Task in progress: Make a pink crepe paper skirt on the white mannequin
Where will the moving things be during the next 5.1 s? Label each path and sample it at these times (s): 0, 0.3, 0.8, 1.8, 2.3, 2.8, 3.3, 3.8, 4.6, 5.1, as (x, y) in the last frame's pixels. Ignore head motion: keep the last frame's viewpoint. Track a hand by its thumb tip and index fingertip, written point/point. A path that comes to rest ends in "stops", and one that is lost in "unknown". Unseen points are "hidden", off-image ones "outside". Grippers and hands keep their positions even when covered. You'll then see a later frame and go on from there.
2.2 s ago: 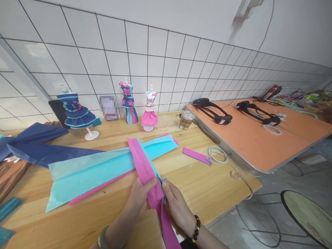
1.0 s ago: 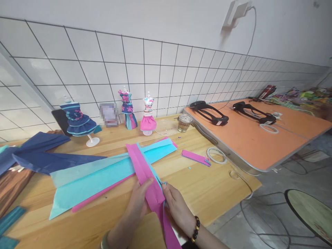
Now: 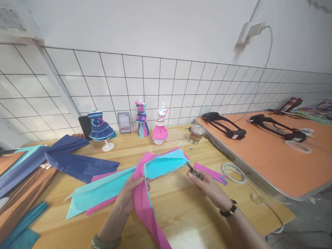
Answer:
pink crepe paper strip with blue edge: (141, 197) (139, 195) (134, 195) (150, 195) (152, 199) (151, 203) (152, 201) (150, 198) (152, 199) (153, 197)
yellow and black thread snips: (194, 172) (203, 203) (212, 187) (181, 161) (167, 178) (165, 185) (165, 187) (162, 192) (166, 198) (167, 200)
thin blue paper trimming: (171, 194) (168, 193) (153, 196) (162, 182) (178, 173) stops
left hand: (146, 176)/(145, 176) (143, 175)/(142, 174) (136, 174)/(136, 173) (147, 174)/(141, 168) (148, 175)/(144, 172) (147, 172)/(144, 177) (146, 172)/(143, 176) (147, 173)/(143, 176) (151, 176)/(145, 177) (156, 179)/(151, 180)
right hand: (188, 178)/(189, 183) (202, 212)/(208, 221) (206, 193)/(207, 196) (172, 165)/(176, 166) (157, 186)/(165, 186) (157, 194)/(165, 194) (156, 196)/(165, 195) (160, 184)/(164, 199) (160, 183)/(164, 202) (160, 183)/(162, 200)

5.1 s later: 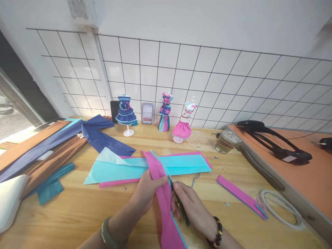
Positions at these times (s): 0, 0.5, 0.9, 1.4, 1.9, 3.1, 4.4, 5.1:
yellow and black thread snips: (179, 203) (178, 204) (178, 203) (178, 202) (177, 201) (175, 192) (175, 195) (178, 197)
left hand: (171, 176)/(165, 175) (169, 173)/(165, 173) (171, 176)/(168, 173) (172, 177)/(167, 176) (171, 176)/(167, 174) (172, 176)/(168, 176) (166, 170)/(160, 169) (170, 175)/(167, 172)

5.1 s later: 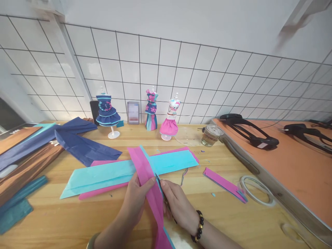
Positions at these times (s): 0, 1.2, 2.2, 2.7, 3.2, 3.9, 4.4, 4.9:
left hand: (157, 176)/(154, 173) (157, 177)/(153, 176) (150, 170)/(145, 169) (157, 175)/(152, 171) stops
right hand: (161, 179)/(160, 199) (159, 180)/(159, 197) (160, 181)/(160, 202) (162, 180)/(159, 197) (162, 178)/(157, 195) (161, 179)/(154, 195) (161, 178)/(155, 194) (160, 178)/(157, 194)

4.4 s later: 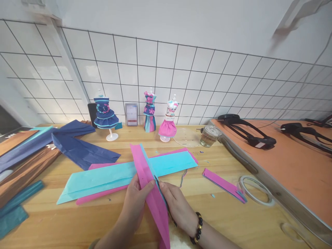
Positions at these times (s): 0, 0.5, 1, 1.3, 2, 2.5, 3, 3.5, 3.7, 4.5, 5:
right hand: (160, 180)/(154, 196) (159, 180)/(156, 196) (158, 182)/(159, 200) (160, 182)/(155, 200) (160, 182)/(156, 199) (159, 181)/(149, 184) (159, 180)/(152, 189) (159, 180)/(156, 192) stops

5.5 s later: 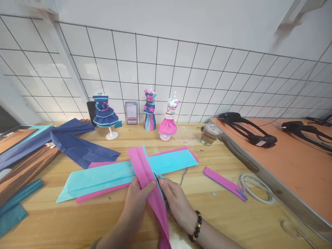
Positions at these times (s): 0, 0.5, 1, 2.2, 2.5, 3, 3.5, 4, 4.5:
pink crepe paper strip with blue edge: (154, 194) (154, 194) (153, 192) (142, 188) (141, 188) (149, 194) (152, 196) stops
yellow and black thread snips: (163, 195) (164, 195) (162, 192) (163, 191) (178, 189) (170, 199) (168, 199) (166, 200) (165, 200)
thin blue paper trimming: (160, 175) (160, 176) (161, 175) (149, 175) (154, 170) (167, 174) stops
left hand: (158, 179)/(154, 174) (158, 179)/(155, 174) (154, 176)/(155, 175) (141, 166)/(138, 167) (138, 164)/(135, 165) (149, 171)/(149, 172) (155, 176)/(154, 180) (155, 177)/(153, 180) (158, 180)/(157, 177)
right hand: (160, 179)/(157, 191) (160, 179)/(158, 192) (160, 178)/(158, 193) (159, 183)/(162, 169) (169, 171)/(161, 185) (162, 180)/(160, 200) (162, 179)/(160, 200) (160, 181)/(163, 204) (160, 180)/(160, 203)

